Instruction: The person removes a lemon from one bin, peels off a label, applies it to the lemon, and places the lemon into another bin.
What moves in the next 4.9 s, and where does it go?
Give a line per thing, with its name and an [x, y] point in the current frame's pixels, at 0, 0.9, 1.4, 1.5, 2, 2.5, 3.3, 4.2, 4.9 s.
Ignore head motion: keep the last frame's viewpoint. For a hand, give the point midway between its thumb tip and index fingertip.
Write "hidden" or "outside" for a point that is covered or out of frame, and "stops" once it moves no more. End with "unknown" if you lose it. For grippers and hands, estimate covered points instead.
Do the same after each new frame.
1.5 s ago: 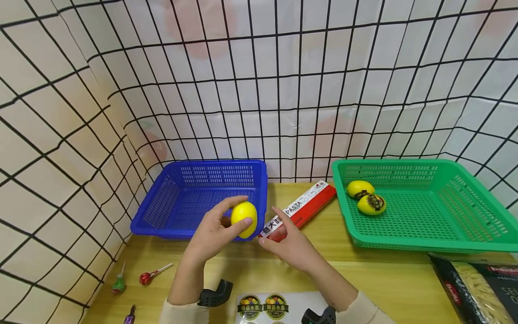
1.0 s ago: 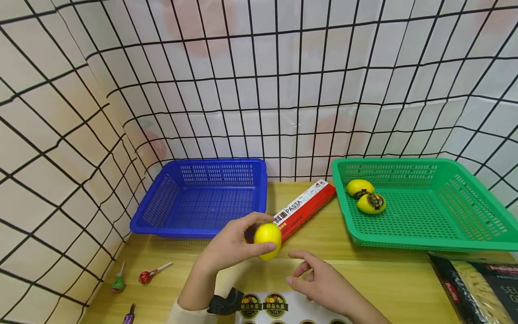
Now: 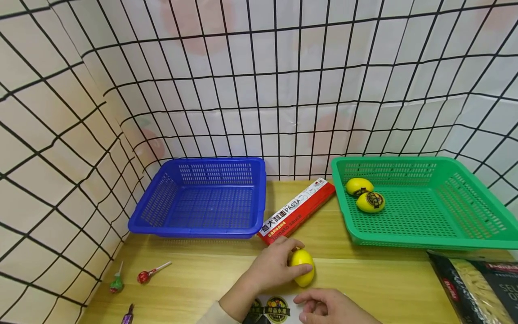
yellow lemon: [303, 267] [303, 265] [313, 262] stops
round black and gold fruit label: [277, 310] [277, 310] [277, 309] [278, 307] [279, 305] [279, 307] [285, 290] [292, 265] [313, 252]
left hand: [311, 256] [308, 253] [283, 282] [277, 294] [272, 301] [273, 301] [281, 283] [285, 267] [307, 252]
right hand: [300, 309] [281, 312] [282, 308] [282, 307] [285, 303] [285, 301] [295, 288] [306, 267] [325, 251]

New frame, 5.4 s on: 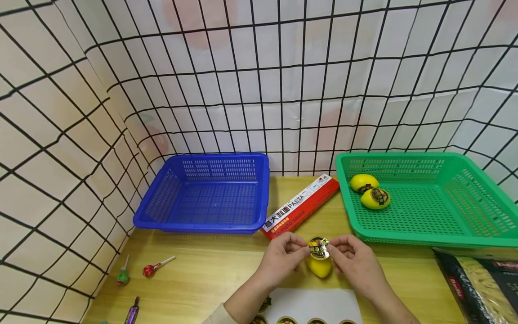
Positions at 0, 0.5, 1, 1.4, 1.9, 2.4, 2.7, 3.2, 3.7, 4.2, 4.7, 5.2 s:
yellow lemon: [319, 261] [319, 261] [319, 261] [319, 261] [319, 261] [317, 260] [316, 248] [328, 260] [326, 260] [323, 259] [318, 260] [316, 260]
round black and gold fruit label: [319, 248] [318, 250] [318, 252] [318, 253] [317, 254] [316, 254] [317, 247] [332, 269] [327, 270] [325, 271] [319, 264] [320, 262]
left hand: [312, 248] [311, 250] [311, 251] [311, 253] [311, 254] [311, 252] [311, 241] [325, 258] [324, 259] [328, 257] [319, 252] [315, 251]
right hand: [330, 245] [328, 244] [328, 246] [328, 247] [327, 248] [327, 251] [327, 240] [321, 251] [327, 244] [331, 243] [328, 239] [311, 251]

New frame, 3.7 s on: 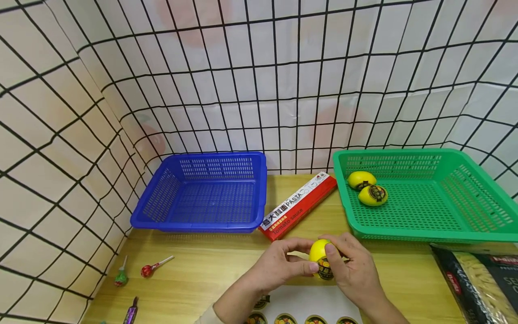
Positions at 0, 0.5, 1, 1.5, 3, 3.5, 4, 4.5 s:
yellow lemon: [323, 258] [320, 258] [316, 258] [314, 259] [308, 256] [304, 251] [306, 252] [301, 249]
round black and gold fruit label: [325, 268] [323, 269] [317, 262] [318, 260] [309, 258] [303, 251] [305, 254] [300, 249]
left hand: [322, 257] [326, 254] [317, 250] [313, 249] [310, 250] [307, 247] [309, 245] [304, 239]
right hand: [325, 242] [329, 240] [326, 237] [309, 249] [305, 257] [311, 250] [308, 250] [319, 245]

